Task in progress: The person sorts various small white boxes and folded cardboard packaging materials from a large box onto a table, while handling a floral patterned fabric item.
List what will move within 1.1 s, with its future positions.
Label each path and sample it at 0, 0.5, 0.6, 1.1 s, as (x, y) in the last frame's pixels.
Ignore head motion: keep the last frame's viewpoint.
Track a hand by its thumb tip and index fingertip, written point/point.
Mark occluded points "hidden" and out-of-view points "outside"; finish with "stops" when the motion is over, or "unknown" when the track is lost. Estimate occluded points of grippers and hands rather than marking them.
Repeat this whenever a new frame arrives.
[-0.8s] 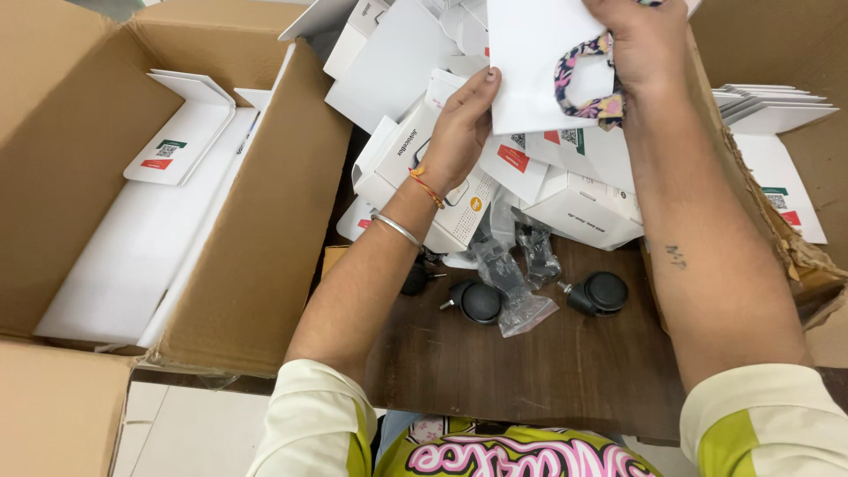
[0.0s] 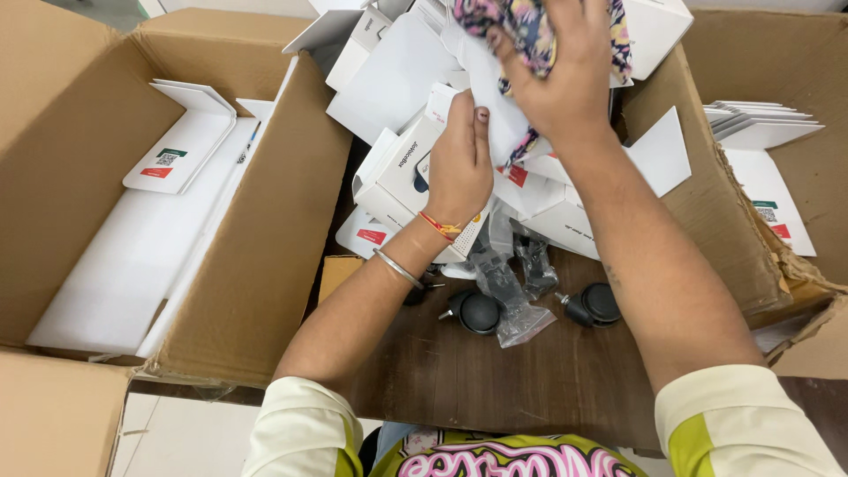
white folded card stand: (497, 93) (421, 39) (425, 44) (417, 62)
floral patterned cloth: (537, 33) (472, 109) (475, 117) (510, 122)
left hand: (483, 113)/(482, 100) (406, 87)/(423, 87) (402, 90)/(422, 86) (370, 58)/(377, 41)
right hand: (503, 40)/outside (467, 149)/(473, 96) (471, 147)/(481, 96) (489, 147)/(520, 36)

